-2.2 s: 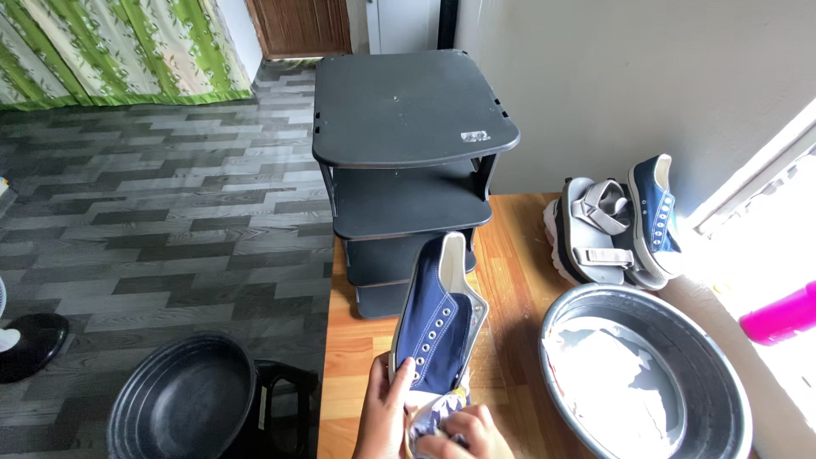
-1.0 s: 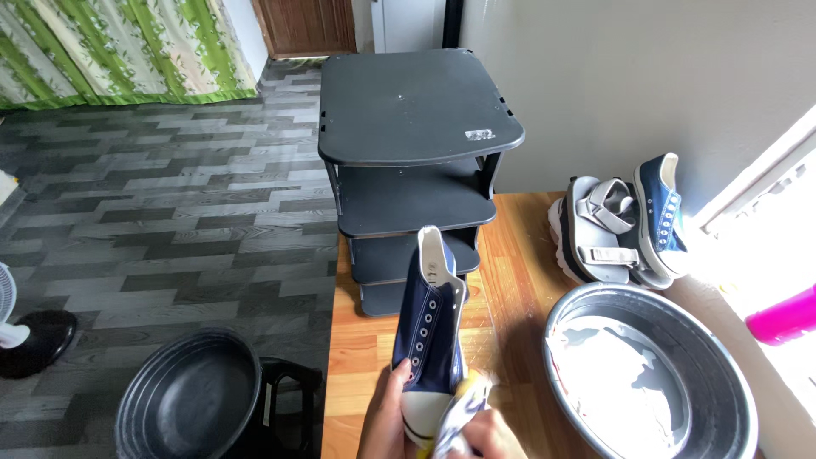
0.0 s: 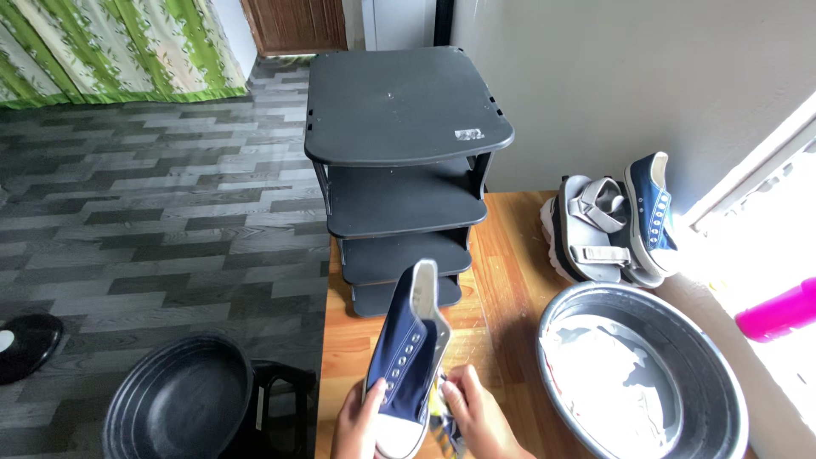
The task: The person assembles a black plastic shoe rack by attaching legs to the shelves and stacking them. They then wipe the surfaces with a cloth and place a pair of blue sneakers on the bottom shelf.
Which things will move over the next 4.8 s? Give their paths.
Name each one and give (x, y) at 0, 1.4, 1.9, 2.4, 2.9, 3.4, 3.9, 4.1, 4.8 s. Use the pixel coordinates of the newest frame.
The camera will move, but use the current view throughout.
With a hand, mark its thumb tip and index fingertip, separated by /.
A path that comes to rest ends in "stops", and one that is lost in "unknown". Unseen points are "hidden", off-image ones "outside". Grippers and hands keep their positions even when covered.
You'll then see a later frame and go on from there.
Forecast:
navy blue canvas sneaker: (408, 357) (388, 311) (383, 310) (388, 295) (394, 288) stops
patterned cleaning cloth: (445, 414) (407, 354) (403, 347) (419, 339) (408, 357) (431, 325) (450, 332) (443, 314) (457, 302)
left hand: (379, 391)/(382, 384) (373, 313)/(370, 316) (367, 316)/(374, 318) (371, 293)/(368, 293) (370, 277)/(367, 287) (395, 314)/(399, 294) (396, 316)/(373, 271) (395, 319)/(368, 263) (395, 306)/(378, 270)
right hand: (447, 398)/(445, 388) (396, 324)/(407, 288) (393, 317)/(395, 301) (406, 311)/(403, 283) (399, 335)/(405, 292) (410, 346)/(397, 312) (432, 351)/(418, 312) (447, 325)/(436, 286) (451, 316)/(432, 287)

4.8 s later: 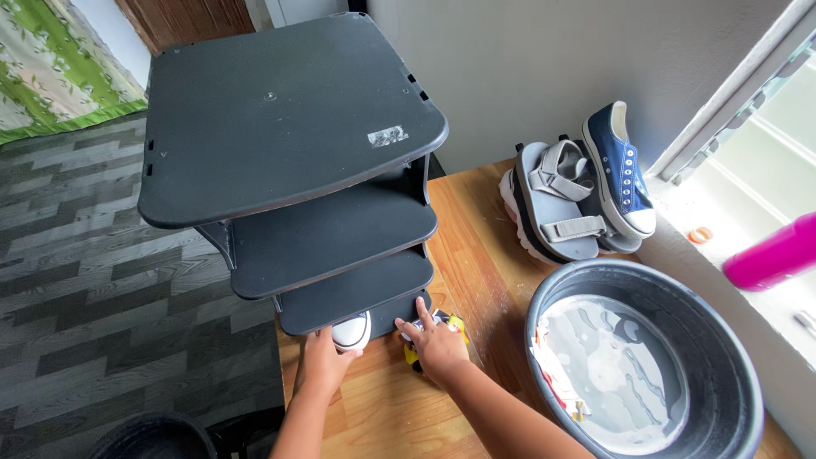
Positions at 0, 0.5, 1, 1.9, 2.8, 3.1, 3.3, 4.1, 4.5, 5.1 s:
navy blue canvas sneaker: (620, 172) (620, 172) (620, 172) (618, 141) (471, 335) (477, 357) (473, 350) (479, 345) (453, 393) (376, 420)
patterned cleaning cloth: (431, 339) (437, 363) (470, 410) (470, 410) outside (487, 458) (506, 453) (507, 370) (487, 313) (460, 390)
left hand: (361, 353)/(332, 314) (362, 360)/(326, 319) (442, 363)/(436, 360) (467, 353)/(461, 336) (462, 443)/(445, 339) outside/(455, 361) outside/(450, 354) (455, 430)/(471, 372) outside/(429, 393) outside/(351, 423)
right hand: (428, 350)/(400, 320) (446, 384)/(411, 336) (536, 231)/(537, 219) (618, 206)/(610, 190) (483, 438)/(477, 427) (446, 433)/(443, 408) (488, 426)/(491, 410) (526, 387)/(516, 368) (516, 335)/(494, 318) (456, 373)/(446, 351)

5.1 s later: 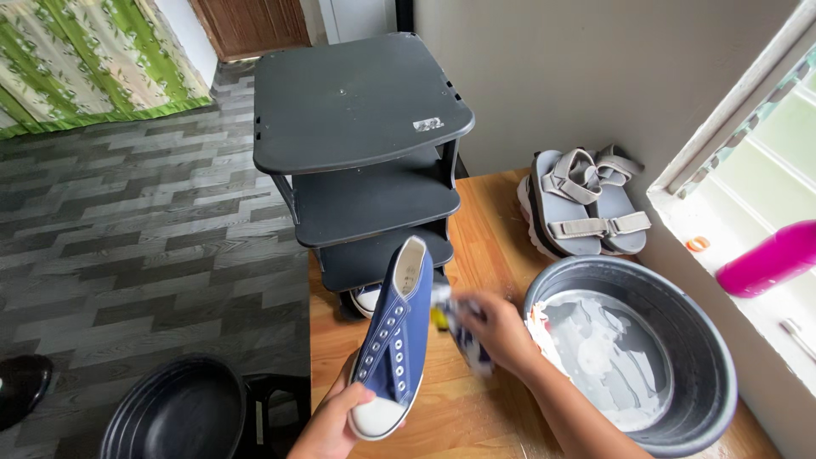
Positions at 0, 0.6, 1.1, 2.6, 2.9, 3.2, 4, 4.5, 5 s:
navy blue canvas sneaker: (394, 339) (381, 394) (432, 362) (437, 336) (431, 309) (426, 288) (420, 289) (414, 286) (413, 285)
patterned cleaning cloth: (462, 325) (372, 310) (495, 320) (475, 395) (461, 352) (446, 316) (448, 300) (434, 282) (433, 279)
left hand: (373, 388)/(374, 345) (341, 453)/(355, 409) (391, 428)/(408, 388) (441, 381)/(441, 361) (395, 319)/(386, 317) (377, 262)/(385, 264) (377, 265)/(389, 265) (376, 268)/(387, 272) (377, 268)/(387, 272)
right hand: (460, 314)/(454, 297) (391, 298)/(370, 295) (498, 303)/(480, 298) (460, 364)/(461, 368) (447, 326)/(449, 328) (434, 295)/(437, 298) (429, 322)/(447, 289) (418, 305)/(435, 273) (417, 300)/(435, 272)

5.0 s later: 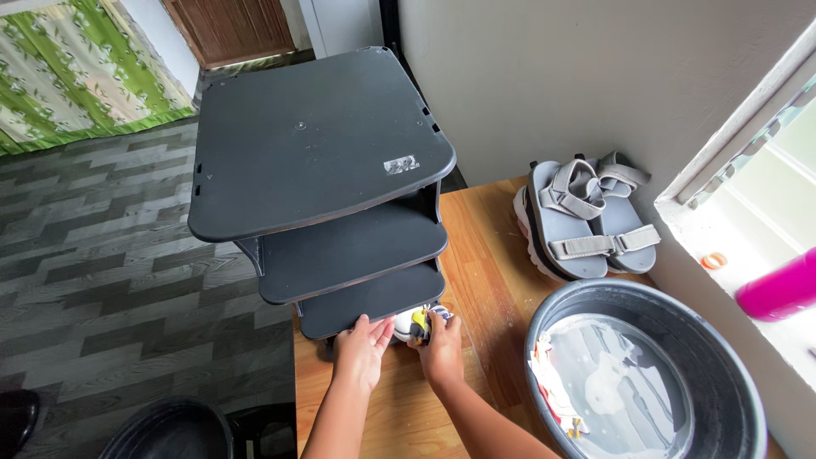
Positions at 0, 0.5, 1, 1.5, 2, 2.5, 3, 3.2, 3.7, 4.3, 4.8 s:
patterned cleaning cloth: (428, 321) (424, 323) (470, 333) (548, 240) (587, 227) (571, 231) (585, 221) (583, 221) (585, 224) (588, 211) (599, 233)
gray strap sandal: (569, 219) (569, 219) (569, 219) (569, 219) (582, 207) (585, 201) (604, 185) (619, 177) (649, 169) (636, 192) (636, 192)
gray strap sandal: (625, 217) (625, 217) (625, 217) (625, 217) (625, 217) (625, 217) (625, 217) (625, 217) (625, 217) (625, 217) (615, 203)
dark gray running shoe: (525, 229) (525, 229) (525, 229) (525, 229) (525, 229) (525, 229) (525, 229) (540, 235) (539, 231) (509, 236) (511, 232)
left hand: (363, 314)/(376, 316) (363, 313)/(376, 317) (358, 313)/(370, 316) (397, 330)/(410, 347) (400, 381)/(398, 361) (440, 346)/(439, 335) (545, 264)/(521, 260) (554, 256)/(544, 259) (527, 252)/(507, 254) (498, 274)/(480, 276) (499, 271)/(480, 271)
right hand: (411, 345)/(430, 312) (422, 357)/(414, 310) (468, 330)/(462, 315) (540, 254)/(551, 230) (557, 265)/(569, 227) (558, 261)/(560, 233) (576, 252)/(572, 218) (577, 253)/(574, 219) (576, 254)/(578, 224) (596, 228)/(596, 212) (610, 244)/(606, 226)

